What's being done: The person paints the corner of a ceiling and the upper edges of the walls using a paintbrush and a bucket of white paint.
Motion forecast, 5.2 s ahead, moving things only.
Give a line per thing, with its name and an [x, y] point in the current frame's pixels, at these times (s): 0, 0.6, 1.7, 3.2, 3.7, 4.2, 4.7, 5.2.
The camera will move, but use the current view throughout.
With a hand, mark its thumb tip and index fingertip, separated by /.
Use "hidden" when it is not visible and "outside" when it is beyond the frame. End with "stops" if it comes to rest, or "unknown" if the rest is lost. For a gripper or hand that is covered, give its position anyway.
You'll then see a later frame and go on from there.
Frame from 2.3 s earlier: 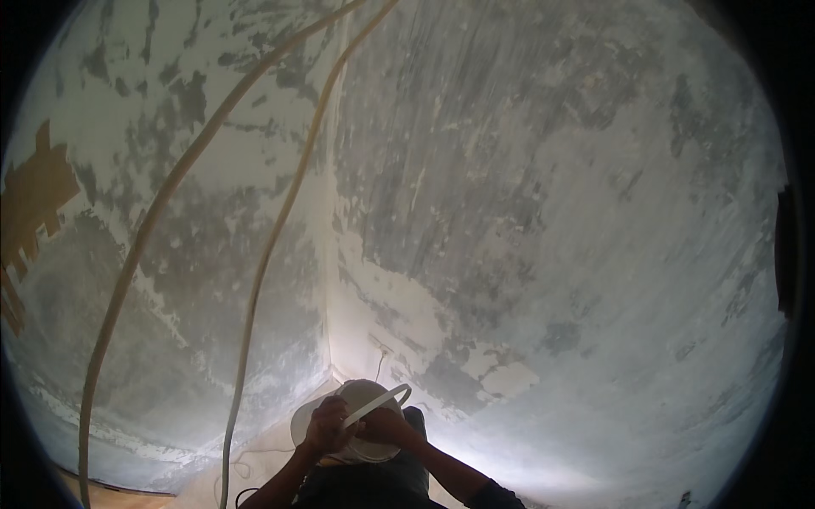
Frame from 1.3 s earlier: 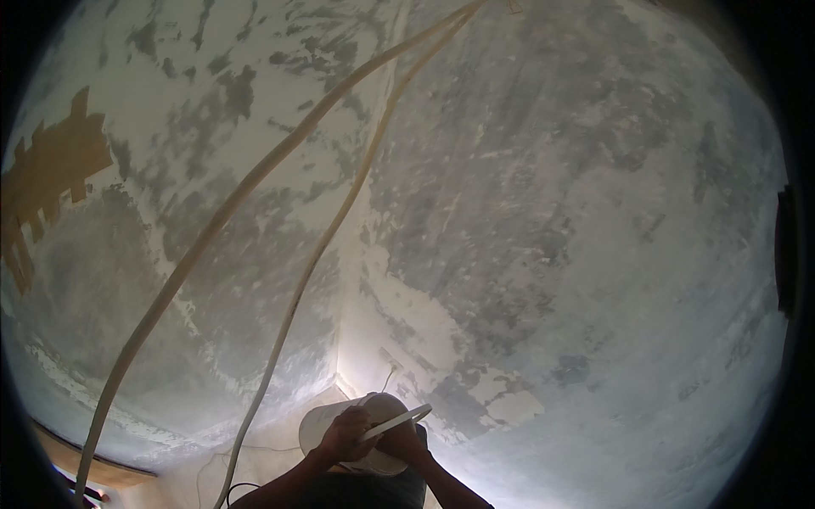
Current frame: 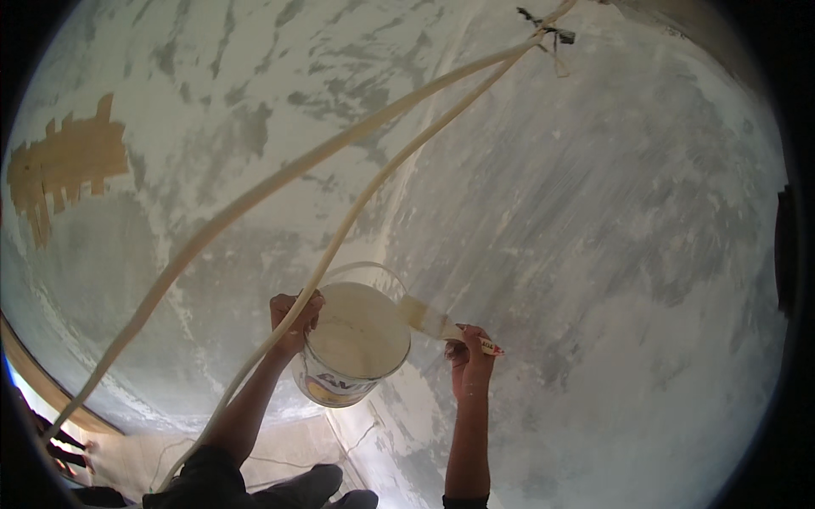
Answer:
white paint bucket: [352, 346] [350, 276] [347, 294] [350, 287] [356, 295] [346, 289] [335, 298] [321, 314]
paintbrush: [446, 328] [503, 95] [530, 71] [542, 61] [472, 111] [468, 202] [496, 92] [416, 266]
left hand: [315, 300]/[317, 316] [319, 211]/[309, 245] [317, 224]/[305, 259] [329, 239]/[325, 252] [333, 257]/[326, 275] [326, 281]/[318, 301] [320, 299]/[312, 312] [322, 318]/[311, 332]
right hand: [468, 330]/[464, 328] [502, 95]/[508, 98] [516, 67]/[518, 71] [524, 74]/[527, 65] [472, 111]/[470, 108] [439, 224]/[446, 214] [488, 99]/[490, 97] [412, 269]/[417, 270]

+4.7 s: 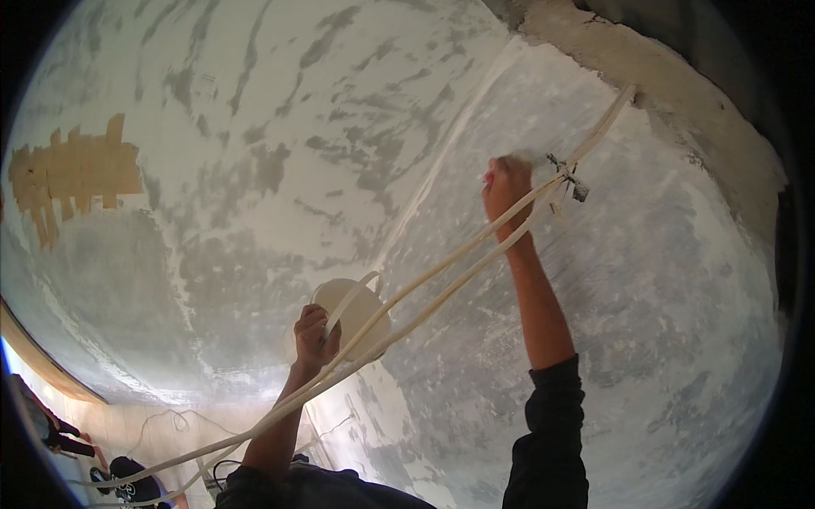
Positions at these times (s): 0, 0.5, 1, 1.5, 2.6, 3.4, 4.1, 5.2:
white paint bucket: [348, 323] [334, 333] [328, 337] [333, 355] [298, 442] [304, 411] [308, 379] [298, 381]
paintbrush: [499, 171] [408, 292] [459, 235] [402, 315] [333, 448] [370, 398] [410, 290] [381, 313]
left hand: [336, 323]/[330, 333] [335, 336]/[326, 346] [327, 337]/[320, 346] [323, 346]/[319, 347] [301, 425]/[298, 426] [294, 380]/[286, 392] [299, 357]/[293, 362] [284, 361]/[280, 366]
right hand: [491, 175]/[494, 174] [404, 294]/[409, 296] [456, 235]/[457, 230] [385, 327]/[390, 320] [350, 449]/[347, 444] [387, 398]/[384, 391] [389, 303]/[393, 298] [362, 321]/[366, 319]

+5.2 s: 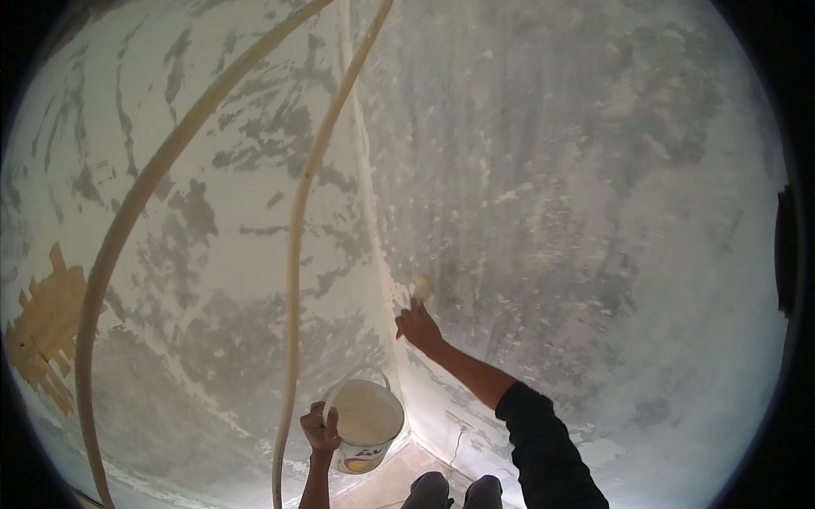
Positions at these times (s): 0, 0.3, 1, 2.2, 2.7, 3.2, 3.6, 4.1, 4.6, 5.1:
white paint bucket: [363, 425] [359, 430] [373, 433] [362, 446] [369, 447] [376, 469] [421, 494] outside stops
paintbrush: [416, 302] [417, 334] [414, 277] [435, 358] [449, 304] [475, 394] [442, 490] [439, 490] [439, 494] [439, 497]
left hand: [333, 411]/[335, 418] [331, 414]/[332, 419] [344, 420]/[343, 430] [335, 435]/[334, 445] [340, 435]/[339, 444] [347, 448]/[346, 463] [405, 476]/[400, 476] outside outside outside
right hand: [403, 323]/[406, 318] [405, 351]/[406, 349] [401, 304]/[403, 298] [432, 372]/[427, 373] [442, 338]/[440, 332] [484, 399]/[488, 391] [453, 486]/[449, 481] [434, 495]/[437, 490] [431, 492]/[433, 492] [420, 500]/[423, 498]

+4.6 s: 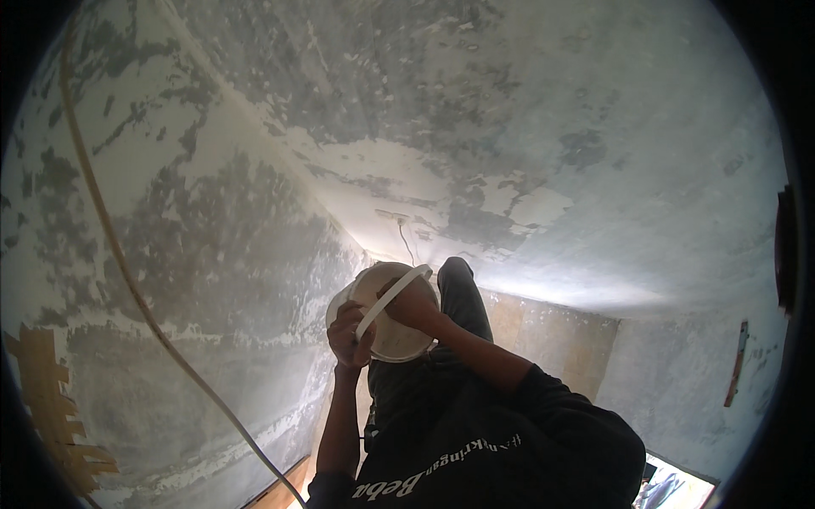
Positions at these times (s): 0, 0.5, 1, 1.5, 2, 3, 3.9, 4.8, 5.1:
white paint bucket: [386, 313] [387, 314] [386, 316] [382, 312] [382, 314] [374, 311] [369, 312] [366, 311] [361, 312]
paintbrush: [390, 293] [392, 297] [395, 301] hidden hidden hidden [402, 305] [410, 286] [406, 286]
left hand: [372, 326]/[371, 329] [375, 327]/[369, 335] [390, 332]/[382, 338] [387, 322]/[384, 326] [402, 329]/[393, 336] [386, 311]/[381, 318] [376, 311]/[369, 316] [350, 304]/[350, 313] [345, 307]/[345, 316]
right hand: [382, 296]/[386, 294] [382, 310]/[384, 307] [388, 308]/[393, 306] [388, 323]/[386, 318] [396, 310]/[391, 305] [382, 309]/[378, 304] [396, 292]/[394, 298] [433, 262]/[423, 275] [432, 262]/[422, 274]

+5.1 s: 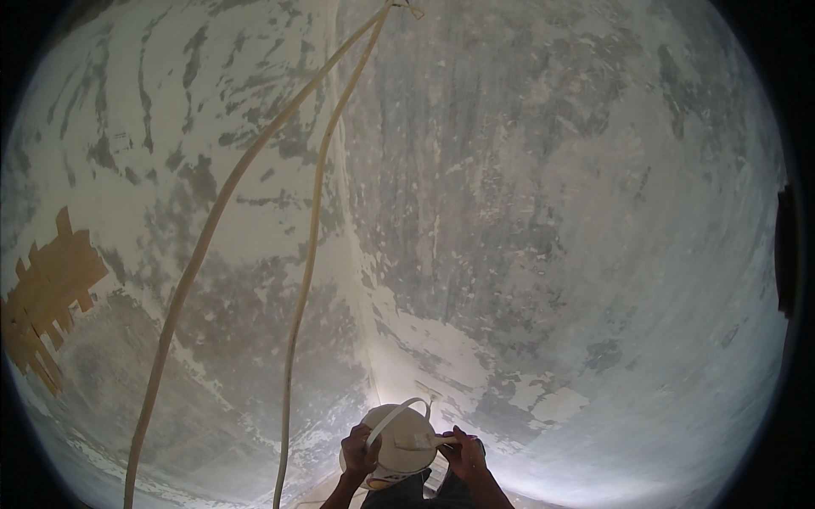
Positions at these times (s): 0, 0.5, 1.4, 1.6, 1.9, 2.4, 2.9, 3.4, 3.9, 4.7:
white paint bucket: [391, 445] [392, 445] [378, 415] [359, 378] [347, 309] [330, 257] [316, 239] [326, 248] [326, 242] [322, 248]
paintbrush: [430, 442] [431, 442] [430, 392] [421, 316] [398, 201] [364, 111] [337, 6] [374, 75] [357, 2] [345, 99]
left hand: [380, 436]/[375, 443] [378, 437]/[374, 442] [339, 398]/[345, 410] [312, 357]/[320, 375] [296, 295]/[309, 317] [286, 236]/[291, 264] [284, 213]/[287, 230] [292, 222]/[295, 237] [295, 215]/[297, 234] [288, 222]/[291, 243]
right hand: [458, 429]/[447, 436] [458, 430]/[448, 437] [458, 386]/[447, 391] [451, 310]/[440, 314] [430, 187]/[421, 195] [384, 93]/[380, 100] [339, 9]/[346, 8] [359, 106]/[358, 93] [350, 4]/outside [345, 103]/[343, 103]

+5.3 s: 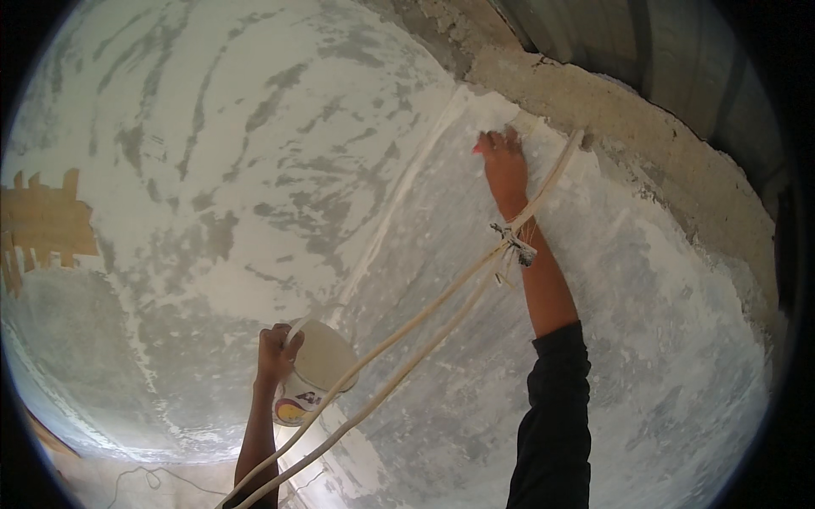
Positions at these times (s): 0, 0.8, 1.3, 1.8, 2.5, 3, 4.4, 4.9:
white paint bucket: [313, 370] [308, 370] [296, 383] [304, 384] [289, 406] [259, 414] [255, 458] [258, 464]
paintbrush: [495, 137] [479, 129] [358, 309] [424, 246] [406, 236] [332, 335] hidden hidden
left hand: [300, 336]/[292, 351] [295, 335]/[287, 352] [286, 349]/[277, 364] [289, 351]/[280, 368] [271, 372]/[264, 389] [244, 386]/[242, 400] [259, 444]/[252, 447] [260, 462]/[257, 463]
right hand: [486, 149]/[483, 137] [476, 140]/[474, 133] [354, 310]/[354, 305] [400, 261]/[401, 256] [403, 241]/[403, 238] [337, 334]/[338, 331] [291, 441]/[287, 439] [268, 453]/[269, 452]

